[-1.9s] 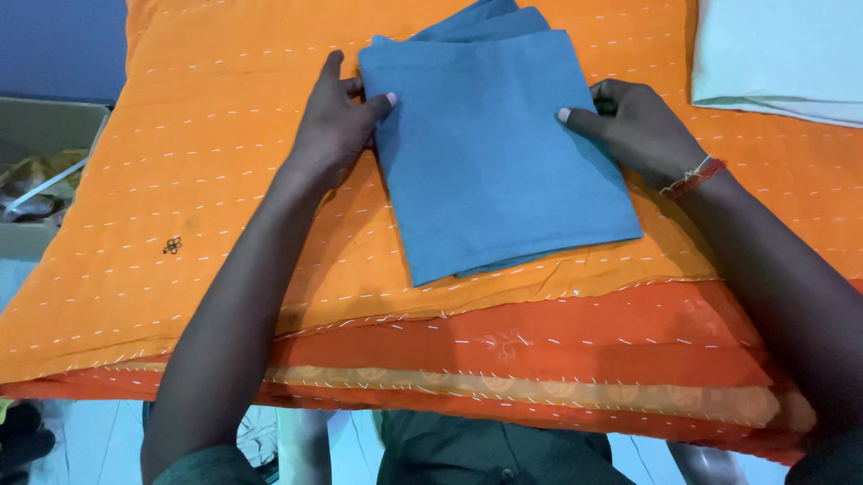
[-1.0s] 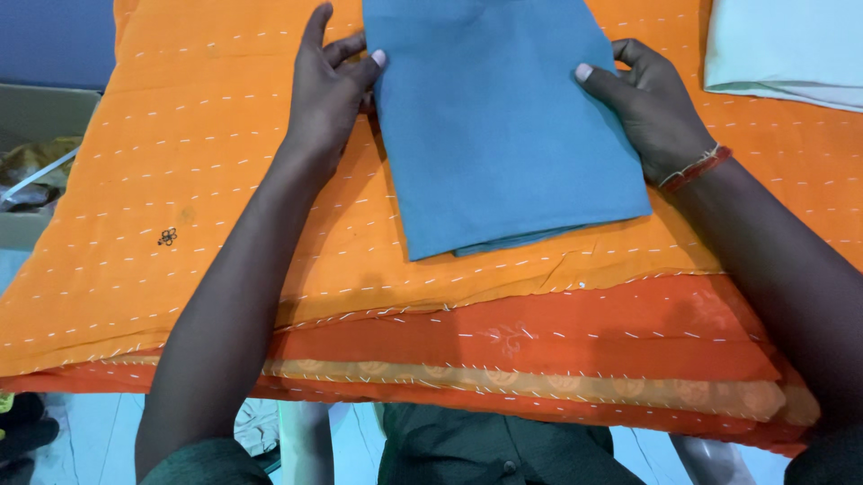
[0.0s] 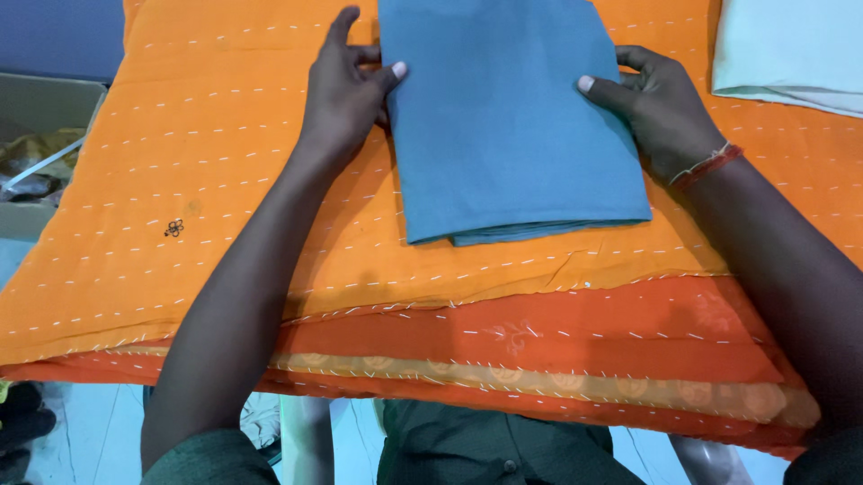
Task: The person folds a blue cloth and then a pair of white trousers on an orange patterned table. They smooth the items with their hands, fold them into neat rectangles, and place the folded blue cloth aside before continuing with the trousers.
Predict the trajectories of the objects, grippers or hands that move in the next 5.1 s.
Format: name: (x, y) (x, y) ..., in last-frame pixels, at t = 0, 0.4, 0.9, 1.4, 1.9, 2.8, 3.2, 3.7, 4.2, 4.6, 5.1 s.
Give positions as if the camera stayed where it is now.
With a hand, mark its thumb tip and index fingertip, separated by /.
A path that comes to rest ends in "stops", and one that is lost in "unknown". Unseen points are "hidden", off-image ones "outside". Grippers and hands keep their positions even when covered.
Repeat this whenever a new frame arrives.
folded blue cloth: (510, 105) (505, 117) (501, 113) (496, 114) (456, 124) (478, 112) (478, 112) (478, 112) (478, 112) (502, 118) (493, 126)
left hand: (399, 66)/(347, 4) (413, 84)/(349, 21) (498, 249)/(523, 194) (432, 208)/(461, 178) (309, 114)/(325, 73) (445, 107)/(393, 34) (453, 149)/(432, 81) (471, 176)/(430, 99) (439, 167)/(390, 87) (384, 115)/(336, 73) (387, 116)/(354, 75)
right hand: (585, 85)/(585, 61) (586, 82)/(603, 53) (491, 23)/outside (528, 30)/outside (571, 82)/(615, 48) (516, 72)/outside (460, 138)/(454, 66) (527, 154)/(557, 65) (586, 123)/(626, 52) (589, 79)/(615, 64) (585, 91)/(595, 66)

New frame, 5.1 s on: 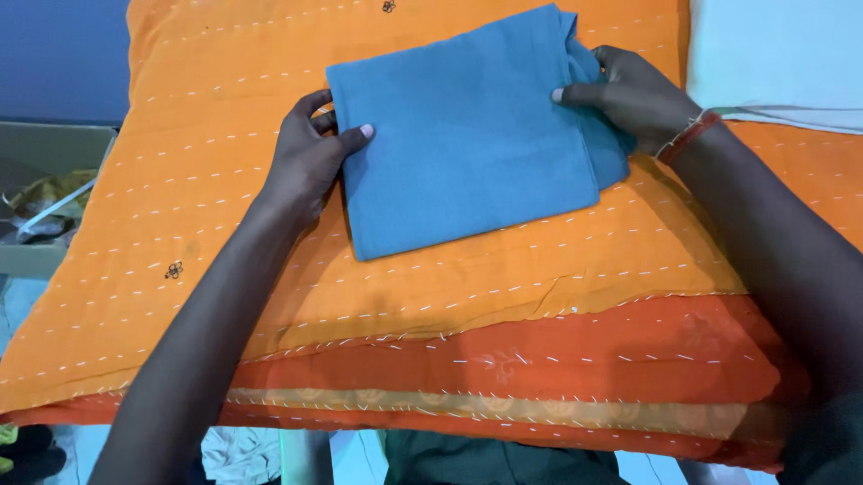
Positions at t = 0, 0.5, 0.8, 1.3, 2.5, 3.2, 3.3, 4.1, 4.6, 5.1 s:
folded blue cloth: (469, 135) (475, 132) (474, 130) (484, 133) (527, 114) (725, 64) (764, 58) outside outside outside
left hand: (367, 130)/(336, 93) (366, 122)/(342, 89) (371, 123)/(342, 83) (371, 123)/(328, 94) (399, 98)/(389, 74) (578, 12)/outside (615, 3)/outside outside outside outside
right hand: (556, 98)/(567, 74) (555, 92)/(554, 79) (555, 95)/(553, 61) (559, 92)/(552, 76) (627, 48)/(608, 31) outside outside outside outside outside

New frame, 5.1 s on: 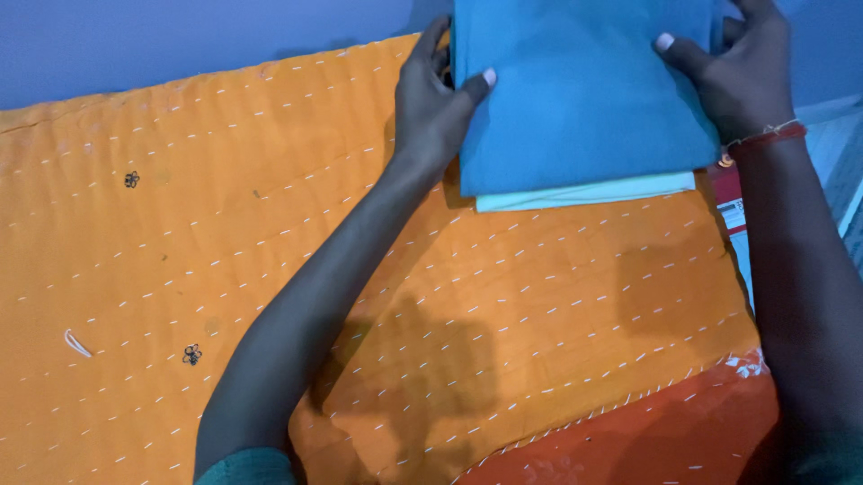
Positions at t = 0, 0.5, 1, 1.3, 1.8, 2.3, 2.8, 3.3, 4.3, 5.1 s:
left hand: (491, 72)/(447, 14) (480, 64)/(441, 18) (541, 54)/outside (592, 57)/(557, 1) (584, 74)/(540, 11) (569, 82)/(548, 23) (545, 145)/(529, 71) (522, 157)/(505, 88) (250, 312)/(183, 251) outside
right hand: (665, 51)/(700, 0) (682, 38)/outside (654, 37)/(686, 4) (579, 71)/outside (660, 50)/(694, 21) (615, 74)/(658, 8) (585, 130)/(646, 44) (589, 145)/(650, 73) (273, 321)/(281, 215) outside

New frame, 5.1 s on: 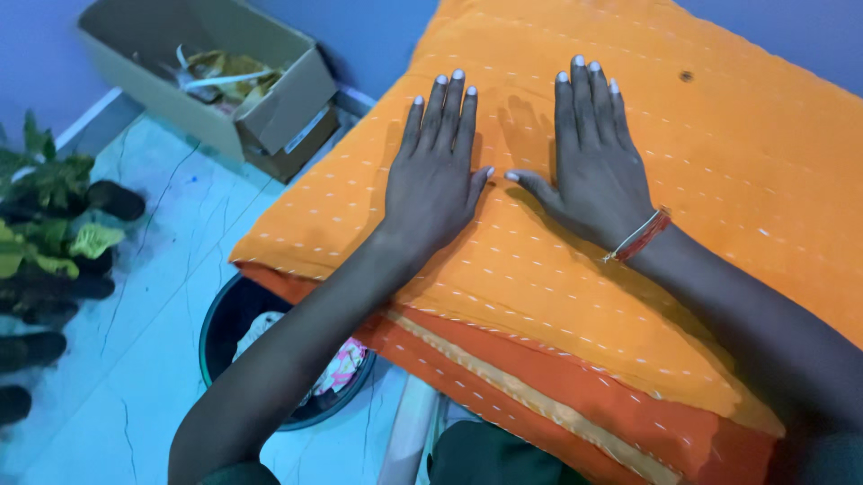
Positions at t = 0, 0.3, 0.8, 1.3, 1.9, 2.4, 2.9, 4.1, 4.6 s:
white trousers: (259, 333) (259, 333) (259, 333) (259, 333) (259, 333) (259, 333) (259, 333) (259, 333) (162, 402)
left hand: (495, 170)/(468, 89) (418, 190)/(367, 110) (303, 228)/(231, 160) (173, 259)/(53, 219) (68, 348)/outside (132, 384)/(57, 382) (213, 404)/(163, 395) (251, 428)/(207, 433) (244, 417)/(211, 441)
right hand: (510, 177)/(569, 78) (416, 201)/(453, 88) (303, 234)/(317, 114) (159, 275)/(156, 146) (56, 299)/(36, 218) (148, 322)/(136, 265) (212, 355)/(203, 308) (264, 382)/(235, 352) (275, 382)/(245, 357)

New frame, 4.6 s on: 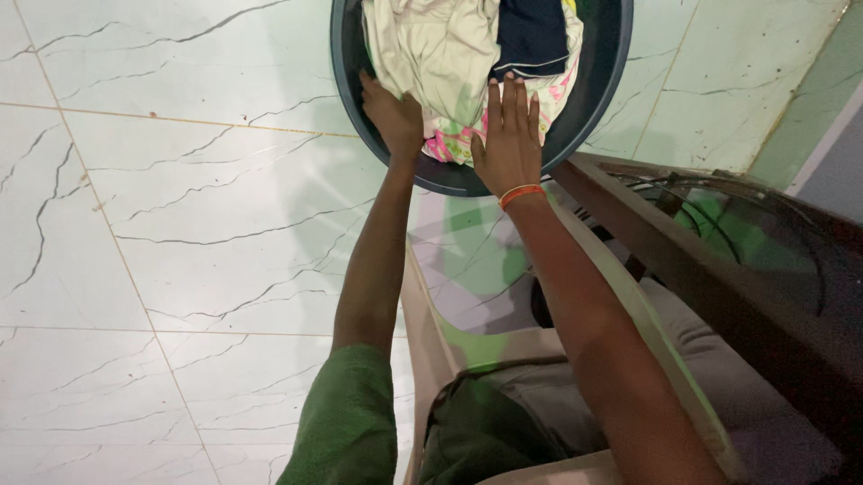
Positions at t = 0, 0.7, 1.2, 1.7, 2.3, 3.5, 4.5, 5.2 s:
white trousers: (431, 51) (440, 56) (455, 72) (546, 113) (773, 154) outside outside outside
left hand: (410, 97)/(371, 71) (438, 114)/(415, 82) (457, 140)/(435, 108) (549, 226)/(575, 194) (716, 340)/(760, 283) outside outside outside
right hand: (474, 138)/(497, 83) (475, 137)/(499, 93) (515, 96)/(531, 92) (649, 76)/(572, 55) outside outside outside outside

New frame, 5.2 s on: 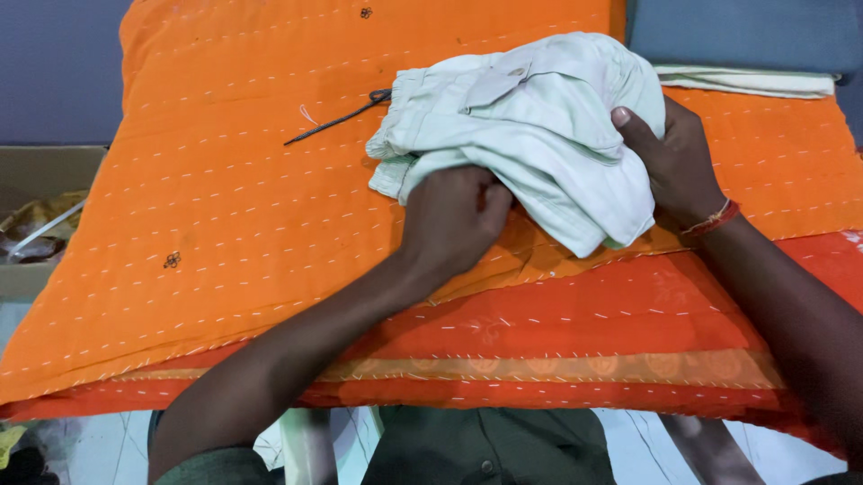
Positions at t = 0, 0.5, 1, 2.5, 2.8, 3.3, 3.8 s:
white trousers: (529, 132) (533, 129) (521, 113) (614, 192) (589, 177) (590, 184) (606, 177)
left hand: (502, 189)/(493, 199) (439, 119)/(458, 141) (430, 115)/(440, 94) (465, 142)/(485, 127) (399, 106)/(411, 50) (437, 124)/(443, 74) (377, 90)/(361, 27)
right hand: (618, 116)/(605, 109) (612, 120)/(604, 112) (595, 171)/(602, 111) (733, 216)/(790, 143) (728, 237)/(747, 155) (744, 206)/(769, 169) (791, 181)/(834, 154)

